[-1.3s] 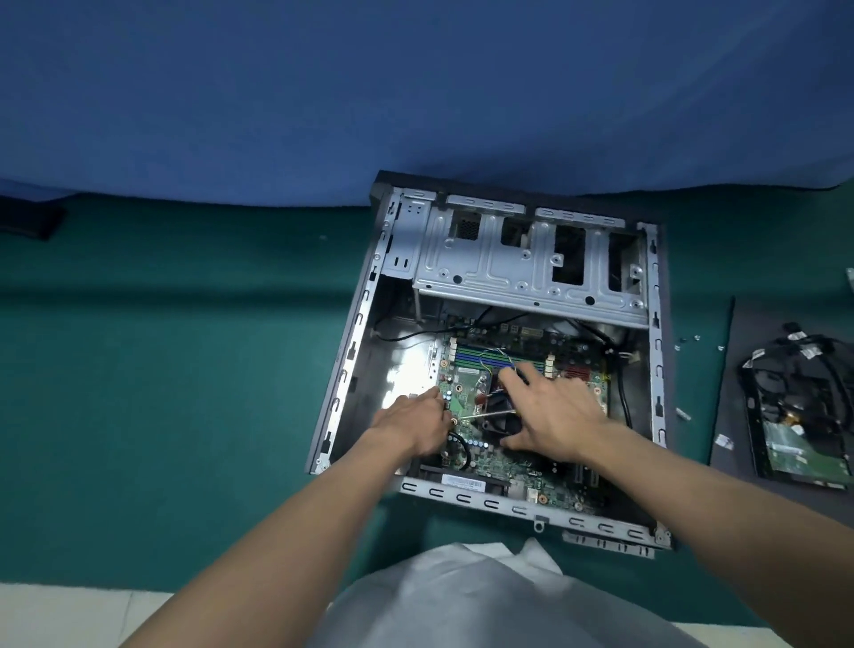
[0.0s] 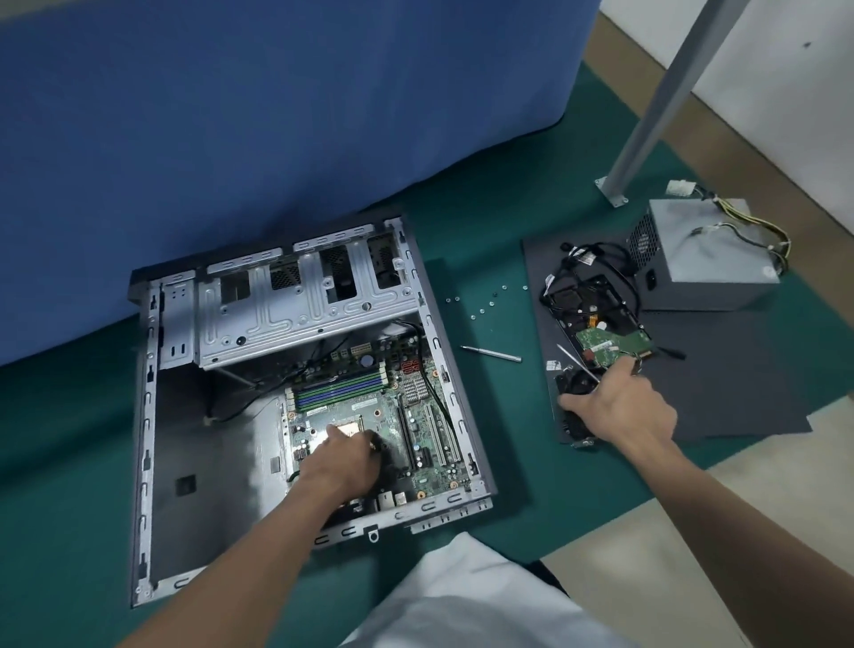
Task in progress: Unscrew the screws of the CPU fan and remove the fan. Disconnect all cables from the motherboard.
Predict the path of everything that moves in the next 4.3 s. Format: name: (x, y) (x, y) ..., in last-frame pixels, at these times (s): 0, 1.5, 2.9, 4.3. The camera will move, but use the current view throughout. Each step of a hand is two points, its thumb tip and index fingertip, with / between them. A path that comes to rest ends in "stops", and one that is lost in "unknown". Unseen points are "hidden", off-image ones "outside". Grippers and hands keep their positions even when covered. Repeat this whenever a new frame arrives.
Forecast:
black CPU fan with heatsink: (579, 405) (602, 402) (602, 402) hidden
yellow-handled screwdriver: (587, 370) (481, 332) (449, 346) hidden
slim silver screwdriver: (492, 354) (492, 354) (290, 369) hidden
left hand: (378, 449)/(370, 442) (368, 443)/(360, 449) (269, 390)/(275, 390) (310, 446)/(284, 393)
right hand: (560, 395)/(623, 378) (491, 350)/(494, 340) (311, 375)/(307, 367) (282, 348)/(291, 354)

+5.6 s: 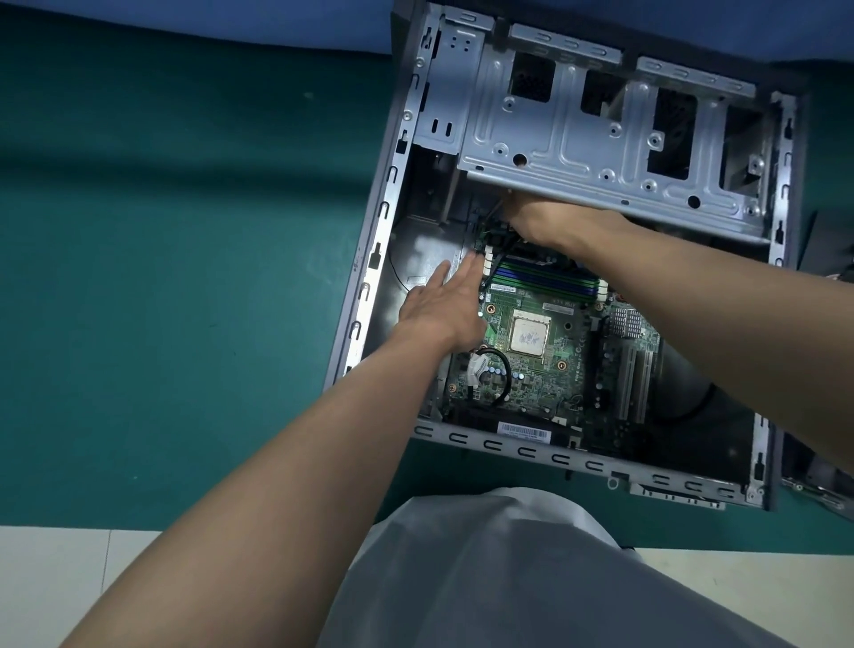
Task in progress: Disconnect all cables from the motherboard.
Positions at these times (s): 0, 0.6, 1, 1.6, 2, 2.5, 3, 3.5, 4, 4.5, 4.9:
left hand: (477, 321)/(476, 248) (470, 322)/(474, 247) (471, 323)/(474, 246) (473, 323)/(474, 247) (470, 323)/(474, 247) (471, 320)/(474, 247) (472, 321)/(474, 246) (471, 319)/(475, 246) (474, 321)/(475, 247) (471, 321)/(476, 247) (476, 296)/(472, 252)
right hand: (494, 184)/(501, 205) (505, 197)/(504, 189) (504, 184)/(503, 209) (513, 181)/(505, 196) (513, 183)/(507, 198) (504, 189)/(497, 204) (516, 196)/(517, 198) (510, 193)/(509, 198) (511, 201)/(504, 212) (517, 184)/(508, 202) (545, 221)/(548, 250)

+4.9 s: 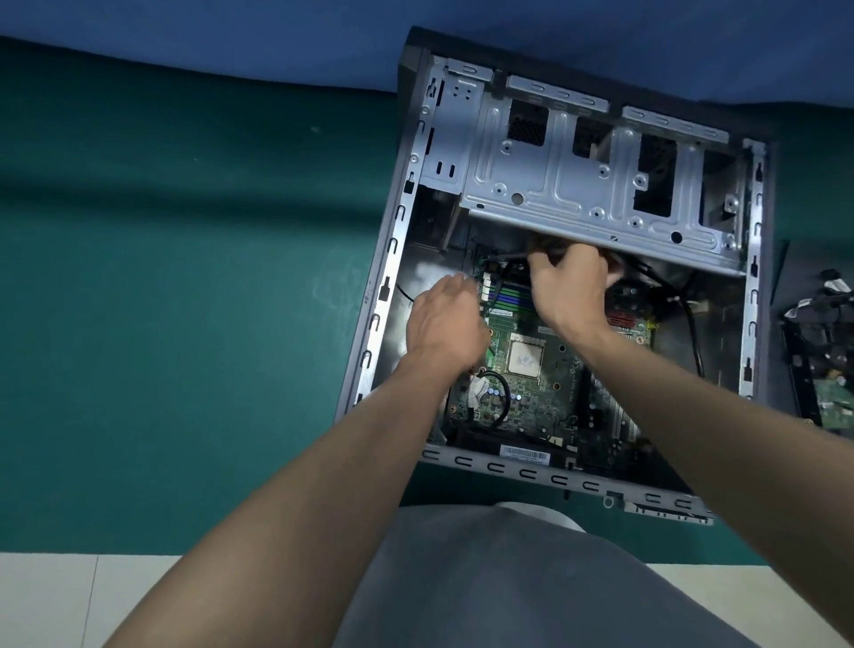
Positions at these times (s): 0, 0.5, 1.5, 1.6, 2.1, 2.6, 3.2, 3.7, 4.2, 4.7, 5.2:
slim silver screwdriver: hidden (607, 297) (811, 338) (765, 341) (841, 294) (662, 286) hidden hidden hidden hidden hidden
left hand: (475, 320)/(470, 278) (551, 299)/(550, 264) (798, 331)/(794, 292) (718, 284)/(710, 231) (591, 222)/(584, 169) (579, 219)/(580, 169) stops
right hand: (540, 252)/(543, 279) (618, 281)/(620, 275) (814, 345)/(802, 356) (770, 352)/(759, 363) outside (651, 276)/(640, 279) (650, 285)/(635, 301) (645, 283)/(628, 302) (636, 282)/(631, 305) (629, 280)/(629, 297) (623, 277)/(637, 299)

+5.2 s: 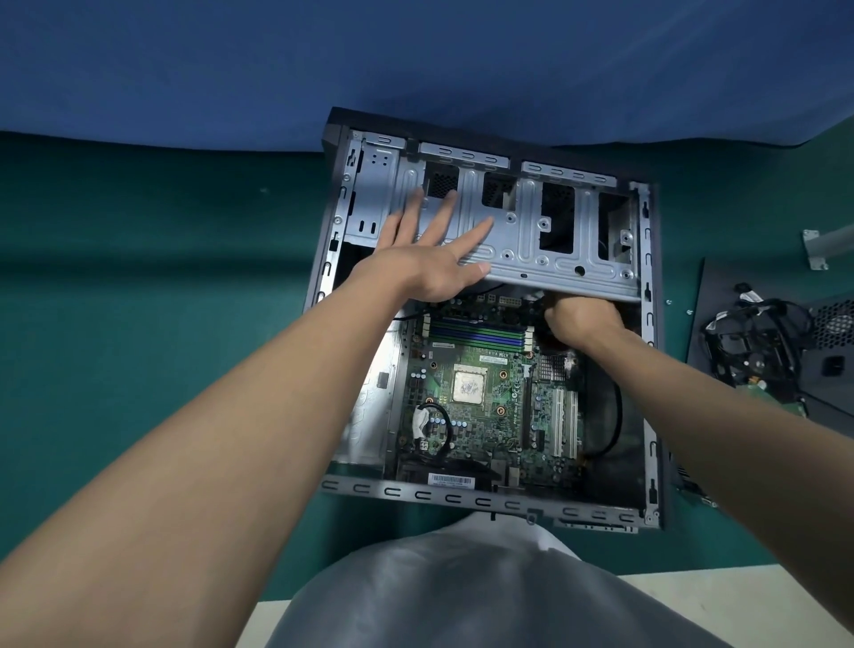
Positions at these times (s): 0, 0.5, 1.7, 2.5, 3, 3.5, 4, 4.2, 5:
left hand: (489, 261)/(490, 215) (488, 261)/(489, 215) (487, 260)/(489, 214) (488, 260)/(489, 214) (476, 288)/(466, 252) (497, 312)/(503, 313) (530, 283)/(531, 284) (529, 282)/(527, 287) (541, 295)/(527, 303)
right hand: (550, 306)/(564, 325) (547, 290)/(553, 304) (554, 294)/(562, 314) (562, 308)/(564, 325) (563, 305)/(568, 321) (563, 309)/(567, 326) (559, 313)/(567, 332) (558, 319)/(570, 334) (555, 345)/(557, 347)

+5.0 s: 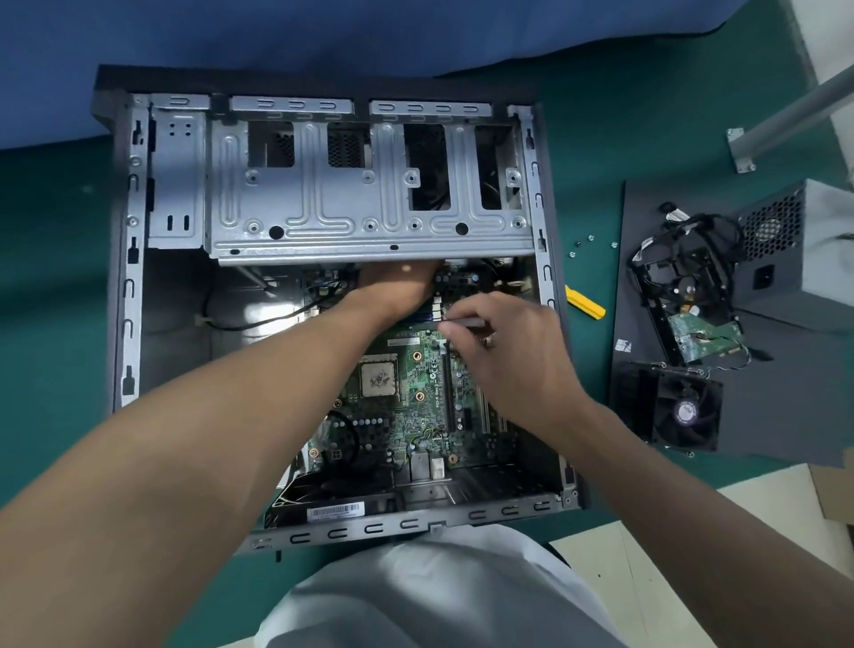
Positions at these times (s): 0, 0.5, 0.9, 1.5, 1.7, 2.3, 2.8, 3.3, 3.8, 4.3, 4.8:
slim silver screwdriver: (463, 323) (617, 324) (633, 341) (601, 380) (696, 325) (465, 293) (428, 298) (383, 303) (677, 275) (636, 350) (550, 251)
green RAM stick: hidden hidden hidden hidden hidden hidden (378, 308) (357, 306) (613, 213) (557, 330) (630, 382)
left hand: (441, 260)/(427, 272) (485, 298)/(488, 294) (581, 314)/(593, 294) (314, 279)/(310, 223) (263, 293)/(264, 228) (327, 348)/(324, 305) (316, 315)/(318, 296) (311, 344)/(303, 296) (408, 365)/(398, 303) (420, 377)/(407, 318) (371, 388)/(367, 350)
right hand: (443, 324)/(447, 326) (602, 239)/(612, 265) (618, 279)/(609, 284) (594, 324)/(582, 334) (751, 215)/(691, 260) (450, 300)/(450, 306) (461, 304)/(456, 313) (424, 300)/(409, 293) (617, 263)/(617, 277) (578, 351)/(580, 367) (529, 199)/(517, 240)

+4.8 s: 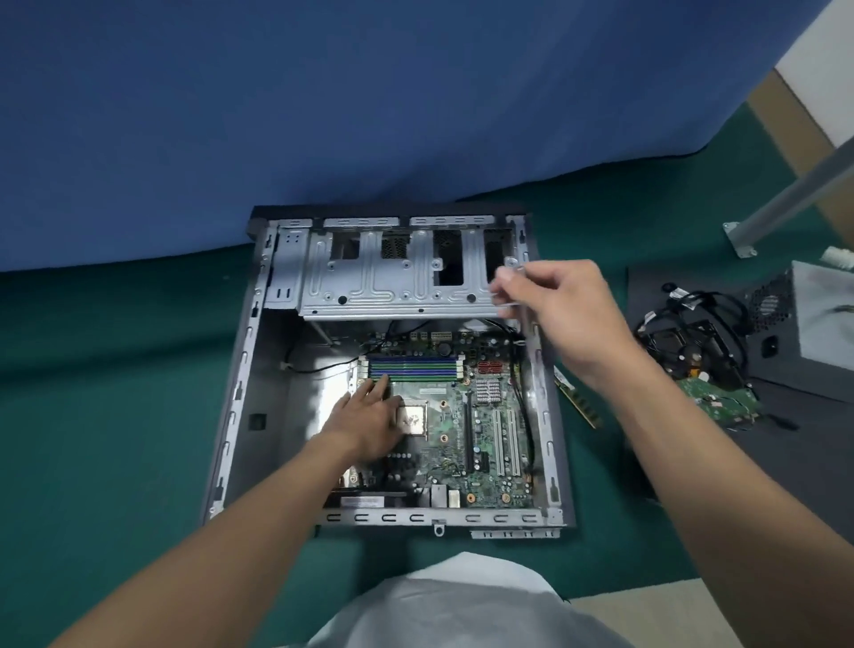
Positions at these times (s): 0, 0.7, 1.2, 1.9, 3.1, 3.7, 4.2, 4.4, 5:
slim silver screwdriver: (512, 305) (353, 365) (346, 369) (334, 373) (347, 370) (353, 374) stops
left hand: (403, 426)/(403, 397) (378, 414)/(362, 388) stops
right hand: (495, 272)/(490, 298) (353, 352)/(358, 352) (358, 356)/(359, 366) (359, 351)/(348, 361) (359, 356)/(355, 360) (359, 361)/(356, 362) (354, 354)/(359, 363) (356, 364)/(361, 370) (341, 358)/(364, 360)

